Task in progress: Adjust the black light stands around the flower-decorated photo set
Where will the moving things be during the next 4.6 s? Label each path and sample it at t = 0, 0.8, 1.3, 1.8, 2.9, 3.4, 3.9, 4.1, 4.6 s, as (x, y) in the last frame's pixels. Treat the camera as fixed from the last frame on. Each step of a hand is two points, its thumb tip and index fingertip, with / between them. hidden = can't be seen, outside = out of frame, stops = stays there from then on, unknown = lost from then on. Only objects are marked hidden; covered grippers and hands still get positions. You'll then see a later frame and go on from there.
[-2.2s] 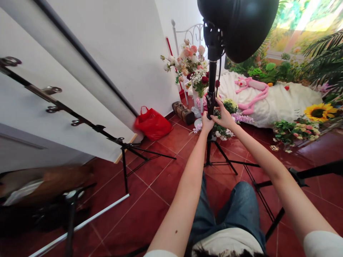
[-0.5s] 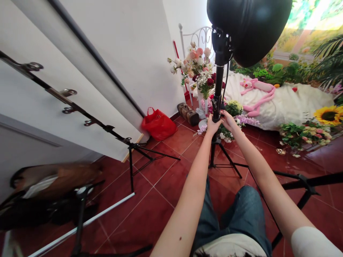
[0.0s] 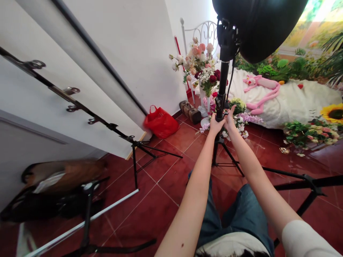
black light stand with dome reflector lamp: (221, 99) (221, 99) (227, 101) (254, 130) stops
black light stand with boxy LED light: (327, 181) (327, 181) (327, 181) (327, 181) outside hidden outside outside hidden
left hand: (225, 120)/(220, 116) (225, 121)/(220, 118) (226, 119)/(218, 118) (297, 140)/(296, 139) outside outside outside outside outside
right hand: (234, 103)/(224, 108) (234, 117)/(236, 121) (308, 173)/(307, 176) outside outside outside outside outside outside

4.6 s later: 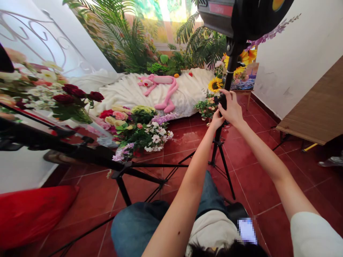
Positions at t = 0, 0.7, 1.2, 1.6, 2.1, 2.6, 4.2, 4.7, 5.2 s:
black light stand with dome reflector lamp: (83, 152) (83, 152) (83, 152) (83, 152) (83, 152) (83, 152) outside outside outside
black light stand with boxy LED light: (223, 100) (224, 101) (223, 101) (224, 102) (224, 101) (225, 102) (158, 158) stops
left hand: (230, 114)/(226, 111) (232, 113)/(227, 113) (233, 112)/(227, 114) (232, 113)/(227, 114) (232, 113)/(227, 114) (228, 113)/(226, 113) (71, 140)/(64, 136) (69, 140)/(66, 140) (71, 141)/(66, 141)
right hand: (220, 103)/(221, 93) (225, 122)/(226, 130) (229, 117)/(228, 129) (223, 125)/(229, 125) (219, 121)/(226, 129) (221, 118)/(227, 132) (160, 141)/(168, 147) (56, 135)/(86, 141) (66, 140)/(85, 143)

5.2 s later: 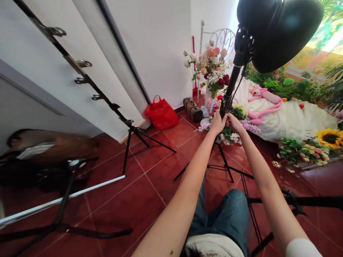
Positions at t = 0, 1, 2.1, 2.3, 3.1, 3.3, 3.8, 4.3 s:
right hand: (227, 112)/(226, 117) (215, 108)/(220, 112) (227, 110)/(229, 105) (230, 122)/(228, 114) (231, 116)/(231, 117) (231, 115)/(228, 114) (232, 108)/(226, 104) (232, 108)/(226, 108)

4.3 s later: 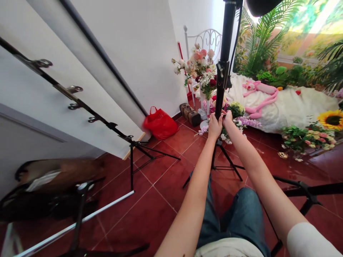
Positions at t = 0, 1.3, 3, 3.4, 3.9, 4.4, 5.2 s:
black light stand with dome reflector lamp: (220, 99) (219, 99) (248, 129) stops
black light stand with boxy LED light: (327, 189) (327, 189) outside outside outside outside outside
left hand: (222, 115)/(218, 114) (222, 116)/(218, 114) outside outside unknown
right hand: (227, 106)/(221, 107) (224, 107)/(221, 114) outside outside outside outside outside

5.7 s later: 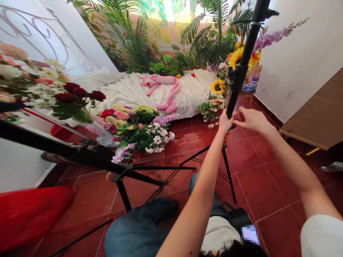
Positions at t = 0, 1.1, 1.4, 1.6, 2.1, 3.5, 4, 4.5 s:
black light stand with dome reflector lamp: (87, 156) (87, 156) (87, 156) (87, 156) (87, 156) (87, 156) outside outside
black light stand with boxy LED light: (232, 104) (232, 103) (232, 104) (232, 104) (232, 104) (197, 147) stops
left hand: (236, 113)/(232, 113) (236, 114)/(232, 115) (236, 114)/(232, 115) (236, 114)/(232, 114) (236, 114)/(231, 115) (82, 165)/(77, 169) (51, 129)/(65, 138) (54, 135)/(63, 138)
right hand: (232, 119)/(237, 115) (233, 122)/(232, 131) (231, 126)/(236, 131) (229, 129)/(234, 129) (225, 125)/(234, 132) (227, 125)/(233, 133) unknown

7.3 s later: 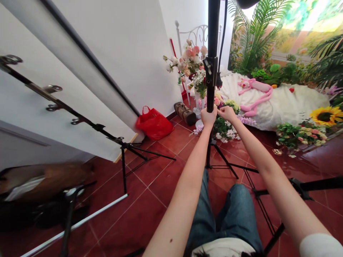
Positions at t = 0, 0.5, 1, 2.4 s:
left hand: (215, 106)/(215, 111) (215, 105)/(215, 110) (215, 105)/(215, 111) (218, 122)/(211, 119)

